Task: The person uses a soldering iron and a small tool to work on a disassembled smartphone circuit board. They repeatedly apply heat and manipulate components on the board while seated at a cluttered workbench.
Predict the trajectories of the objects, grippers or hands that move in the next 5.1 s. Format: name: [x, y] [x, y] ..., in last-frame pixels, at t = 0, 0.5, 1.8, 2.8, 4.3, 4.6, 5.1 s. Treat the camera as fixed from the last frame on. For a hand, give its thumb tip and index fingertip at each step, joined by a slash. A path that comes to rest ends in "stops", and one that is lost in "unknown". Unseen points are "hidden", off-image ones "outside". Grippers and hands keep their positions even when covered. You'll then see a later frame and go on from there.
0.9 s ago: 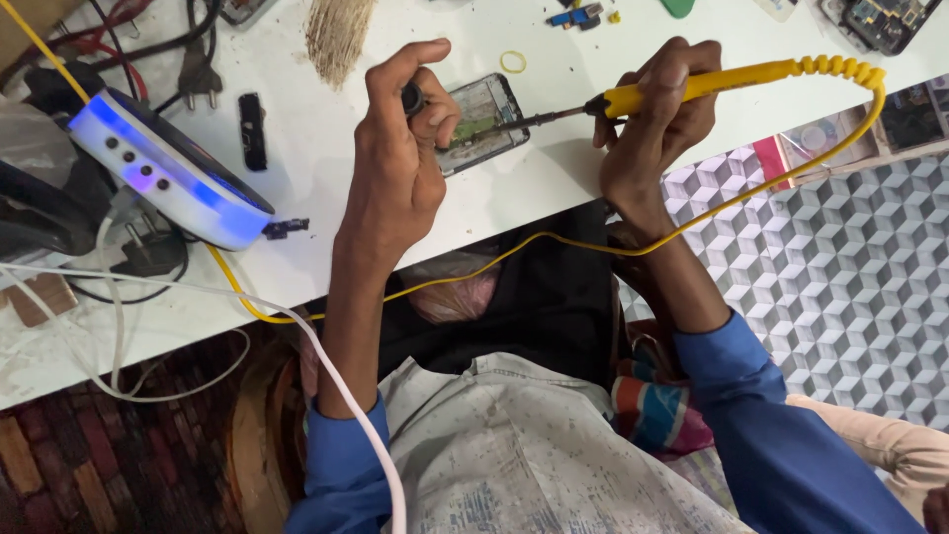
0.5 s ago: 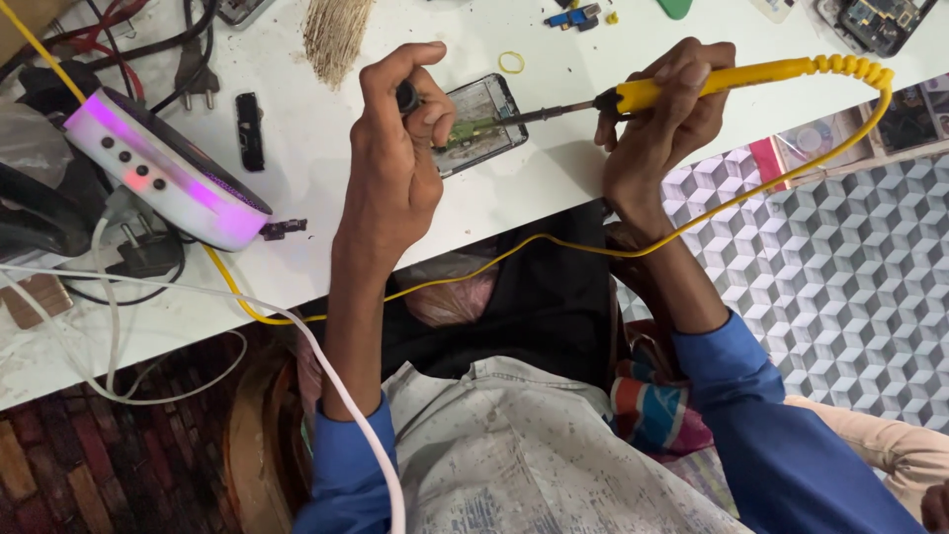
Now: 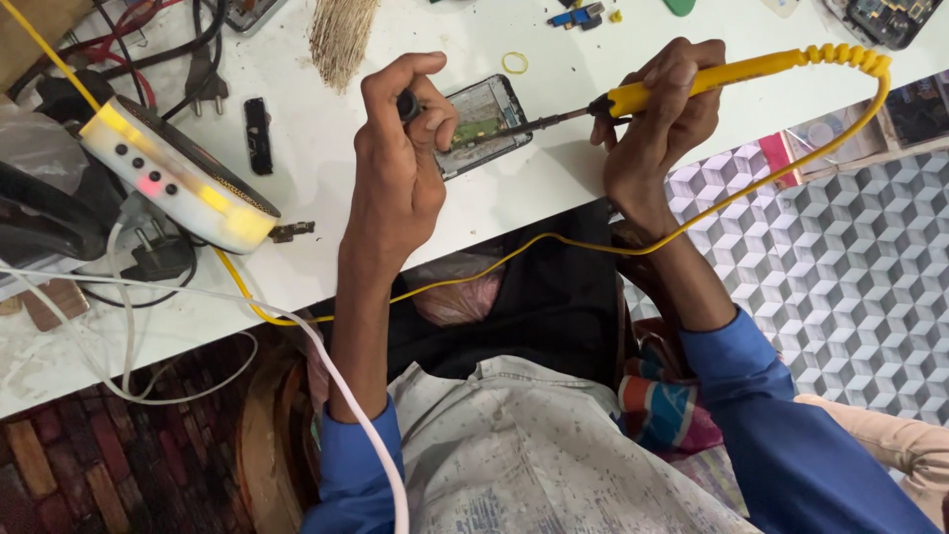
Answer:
small black-handled screwdriver: [408, 108] [409, 110] [416, 105] [414, 105] [425, 132] [414, 117] [415, 118]
left hand: [432, 103]/[433, 74] [436, 104]/[436, 73] [428, 122]/[443, 76] [424, 126]/[438, 78] [432, 136]/[447, 81] [432, 116]/[427, 69] [435, 116]/[430, 65]
right hand: [691, 72]/[659, 73] [678, 75]/[649, 78] [695, 76]/[666, 73] [675, 73]/[652, 72] [702, 79]/[676, 72] stops

